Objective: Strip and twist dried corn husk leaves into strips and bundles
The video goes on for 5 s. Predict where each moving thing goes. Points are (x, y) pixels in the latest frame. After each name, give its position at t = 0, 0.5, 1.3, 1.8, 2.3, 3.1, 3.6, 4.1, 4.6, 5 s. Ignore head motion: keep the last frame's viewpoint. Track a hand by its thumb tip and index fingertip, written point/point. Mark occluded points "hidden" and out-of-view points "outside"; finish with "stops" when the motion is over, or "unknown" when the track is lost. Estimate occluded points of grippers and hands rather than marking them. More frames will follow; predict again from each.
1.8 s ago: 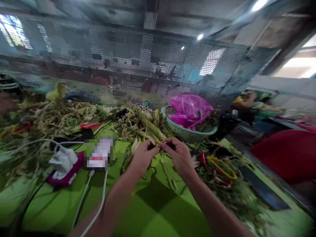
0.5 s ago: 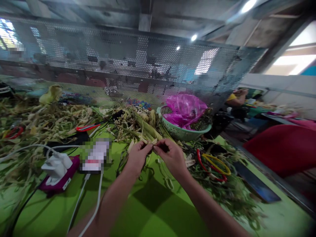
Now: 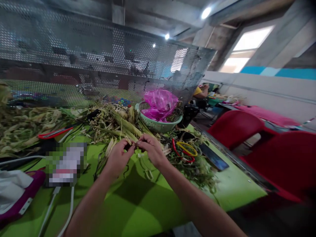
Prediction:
twisted corn husk strip bundle: (134, 144) (116, 136) (135, 149) (132, 146) (129, 144) (130, 145) (132, 143) (134, 146) (130, 146) (134, 147)
left hand: (137, 146)/(137, 145) (120, 136)/(119, 134) (138, 151)/(142, 147) (134, 146)/(135, 147) (130, 142)/(130, 143) (138, 150)/(133, 152) (133, 142)/(131, 144) (138, 150)/(136, 151) (132, 144)/(129, 145) (134, 152)/(134, 156)
right hand: (137, 142)/(139, 146) (152, 155)/(153, 157) (143, 152)/(145, 149) (148, 148)/(148, 146) (160, 141)/(156, 136) (134, 143)/(135, 146) (136, 147)/(134, 150) (137, 141)/(138, 143) (135, 150)/(134, 152) (138, 148)/(137, 152)

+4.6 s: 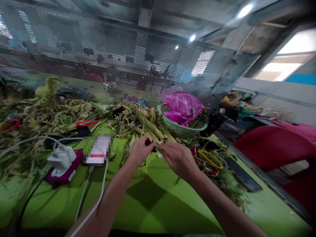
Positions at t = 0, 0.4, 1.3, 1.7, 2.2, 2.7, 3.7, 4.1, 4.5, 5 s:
twisted corn husk strip bundle: (156, 145) (159, 147) (156, 145) (162, 143) (160, 151) stops
left hand: (157, 143)/(154, 144) (158, 152)/(157, 155) (155, 146)/(155, 149) (156, 152)/(162, 145) (153, 150)/(157, 151) (158, 149)/(157, 151) (161, 151)/(159, 150) stops
right hand: (161, 149)/(158, 151) (163, 149)/(162, 152) (161, 148)/(160, 153) (166, 141)/(163, 146) (165, 152)/(162, 151) (163, 153)/(161, 153) (160, 149)/(161, 152) (164, 148)/(162, 148) (163, 150)/(163, 152) (164, 150)/(160, 147)

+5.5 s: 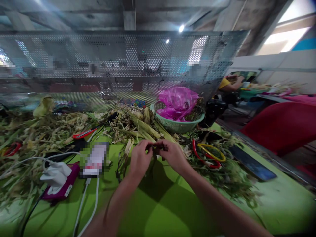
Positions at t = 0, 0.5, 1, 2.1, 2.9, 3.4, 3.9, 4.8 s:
left hand: (149, 148)/(153, 146) (149, 147)/(153, 147) (152, 148)/(155, 149) (151, 155)/(156, 149) (157, 152)/(158, 154) (156, 151)/(158, 152) (154, 150)/(152, 151) (156, 149)/(154, 151)
right hand: (156, 150)/(153, 146) (155, 148)/(155, 147) (161, 147)/(160, 147) (159, 148)/(160, 147) (160, 149)/(160, 148) (161, 147)/(162, 146) (164, 146)/(163, 146) (162, 143)/(163, 143)

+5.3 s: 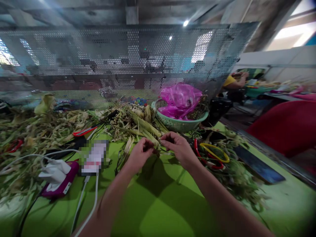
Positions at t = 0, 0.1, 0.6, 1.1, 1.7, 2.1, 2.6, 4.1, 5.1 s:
right hand: (161, 141)/(162, 140) (160, 142)/(161, 141) (158, 151)/(157, 152) (160, 147)/(159, 148) (161, 149)/(162, 151) (162, 147)/(162, 150) (161, 147)/(161, 149) (157, 151)/(156, 149) (159, 146)/(158, 148)

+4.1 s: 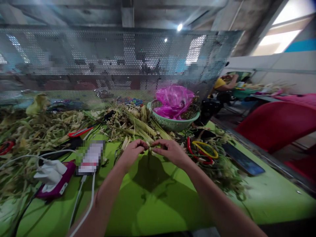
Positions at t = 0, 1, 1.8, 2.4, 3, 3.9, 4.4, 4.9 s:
twisted corn husk strip bundle: (150, 148) (150, 146) (151, 149) (149, 146) (148, 145) (146, 147) (145, 146) (140, 143)
red and yellow scissors: (201, 151) (201, 151) (201, 151) (201, 151) (201, 151) (201, 151) (199, 143) (233, 123)
left hand: (145, 149)/(147, 148) (148, 147)/(150, 140) (149, 147)/(148, 147) (146, 146)/(146, 146) (147, 148)/(148, 148) (148, 145)/(147, 148) (146, 144)/(146, 147) (141, 140)/(141, 143)
right hand: (153, 149)/(151, 147) (154, 144)/(153, 146) (150, 149)/(153, 147) (150, 148)/(153, 146) (151, 149)/(152, 141) (189, 146)/(186, 144) (204, 149)/(197, 136) (235, 118)/(226, 114)

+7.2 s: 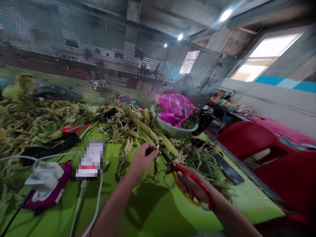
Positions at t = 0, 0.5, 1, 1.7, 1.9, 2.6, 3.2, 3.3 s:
red and yellow scissors: (183, 176) (184, 166) (190, 165) stops
left hand: (159, 152)/(157, 151) (156, 149)/(153, 149) (158, 150)/(155, 146) (158, 145)/(155, 144) (157, 145)/(152, 145) (156, 148)/(154, 148) (155, 149)/(153, 147) (156, 152)/(155, 149)
right hand: (177, 171)/(167, 173) (182, 166)/(177, 155) (158, 151)/(159, 153) (157, 145)/(157, 146) (158, 145)/(157, 146) (156, 147)/(157, 147) stops

